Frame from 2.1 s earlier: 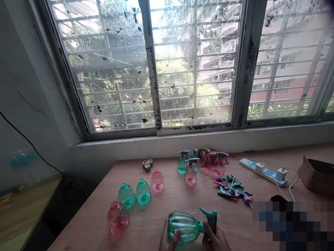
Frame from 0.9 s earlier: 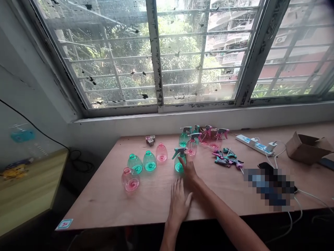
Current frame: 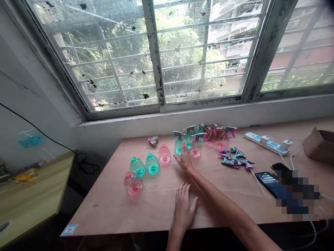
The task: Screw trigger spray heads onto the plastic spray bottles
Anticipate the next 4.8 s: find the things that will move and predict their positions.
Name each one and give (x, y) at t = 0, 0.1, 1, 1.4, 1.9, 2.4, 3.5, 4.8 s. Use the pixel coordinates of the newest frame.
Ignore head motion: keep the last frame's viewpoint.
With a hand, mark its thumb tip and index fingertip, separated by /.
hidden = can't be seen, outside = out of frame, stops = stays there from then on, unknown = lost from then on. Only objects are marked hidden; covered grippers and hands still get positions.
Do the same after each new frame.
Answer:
green ribbed plastic bottle: (152, 165) (152, 165) (169, 183) (184, 199) (188, 185) (187, 183) (196, 183) (198, 184)
teal and grey trigger spray head: (228, 163) (228, 163) (228, 163) (224, 167) (213, 178) (233, 179) (221, 182) (229, 191)
left hand: (196, 199)/(192, 185) (194, 199)/(192, 185) (172, 183)/(165, 170) (192, 206)/(175, 189) (196, 194)/(181, 180) (185, 189)/(177, 175) (194, 192)/(185, 176) (194, 193)/(186, 178)
right hand: (174, 155)/(182, 142) (177, 161)/(183, 148) (227, 174)/(230, 164) (222, 174)/(222, 169) (212, 182)/(212, 176) (238, 179)/(227, 176) (214, 187)/(213, 182) (214, 192)/(213, 185)

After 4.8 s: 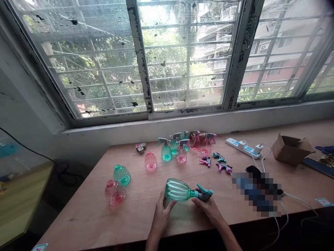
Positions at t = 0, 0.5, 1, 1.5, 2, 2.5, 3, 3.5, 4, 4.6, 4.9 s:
left hand: (175, 199)/(169, 185) (176, 204)/(166, 185) (175, 203)/(167, 185) (170, 198)/(167, 186) (171, 201)/(167, 186) (175, 204)/(165, 187) (175, 203)/(165, 186) (174, 201)/(167, 186) (176, 203)/(168, 187) (178, 205)/(169, 187) (177, 206)/(167, 187)

